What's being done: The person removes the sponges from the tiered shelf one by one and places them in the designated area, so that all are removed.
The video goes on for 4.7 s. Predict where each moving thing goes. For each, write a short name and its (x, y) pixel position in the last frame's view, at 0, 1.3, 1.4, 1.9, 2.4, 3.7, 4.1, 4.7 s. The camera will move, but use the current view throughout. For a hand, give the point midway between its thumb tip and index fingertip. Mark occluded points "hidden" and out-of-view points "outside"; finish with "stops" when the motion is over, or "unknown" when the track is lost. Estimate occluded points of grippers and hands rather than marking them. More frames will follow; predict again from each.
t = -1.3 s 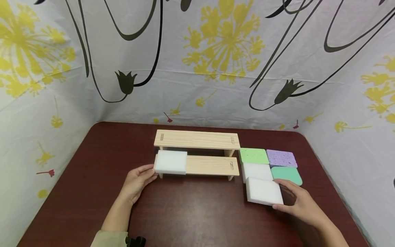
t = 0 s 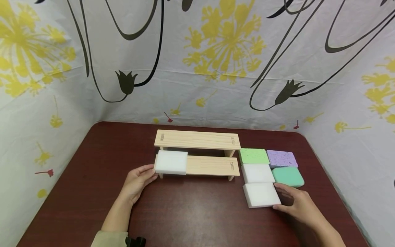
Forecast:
right hand: (277, 196) (276, 184) (275, 183) (269, 180) (262, 179) (243, 171) (237, 170) (231, 169)

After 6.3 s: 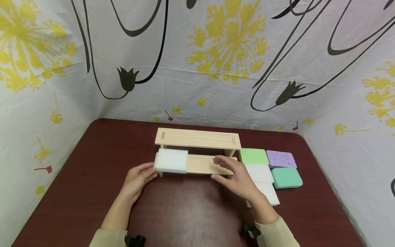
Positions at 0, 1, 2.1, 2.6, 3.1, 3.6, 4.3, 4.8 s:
white rectangular sponge: (172, 161) (172, 161) (172, 161) (172, 160) (172, 160) (173, 161) (183, 163) (190, 164)
right hand: (217, 168) (204, 166) (193, 161) (190, 160) (187, 160) (188, 161) (198, 163) (204, 165)

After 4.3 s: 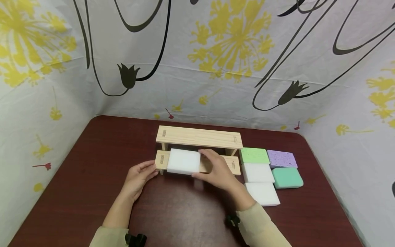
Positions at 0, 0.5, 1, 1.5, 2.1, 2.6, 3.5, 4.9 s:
white rectangular sponge: (184, 162) (191, 163) (199, 164) (209, 165) (216, 167) (223, 168) (233, 170) (258, 178)
right hand: (198, 162) (205, 164) (215, 166) (223, 167) (231, 169) (237, 170) (246, 172) (274, 179)

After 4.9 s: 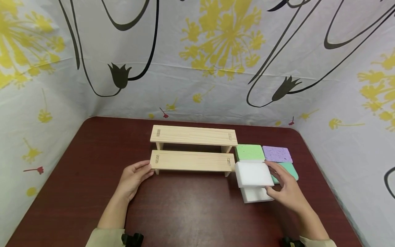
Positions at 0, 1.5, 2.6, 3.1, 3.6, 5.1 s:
white rectangular sponge: (254, 174) (280, 185) (297, 195) (292, 195) (287, 194) (287, 195)
right hand: (269, 175) (295, 186) (311, 195) (306, 196) (302, 193) (277, 174)

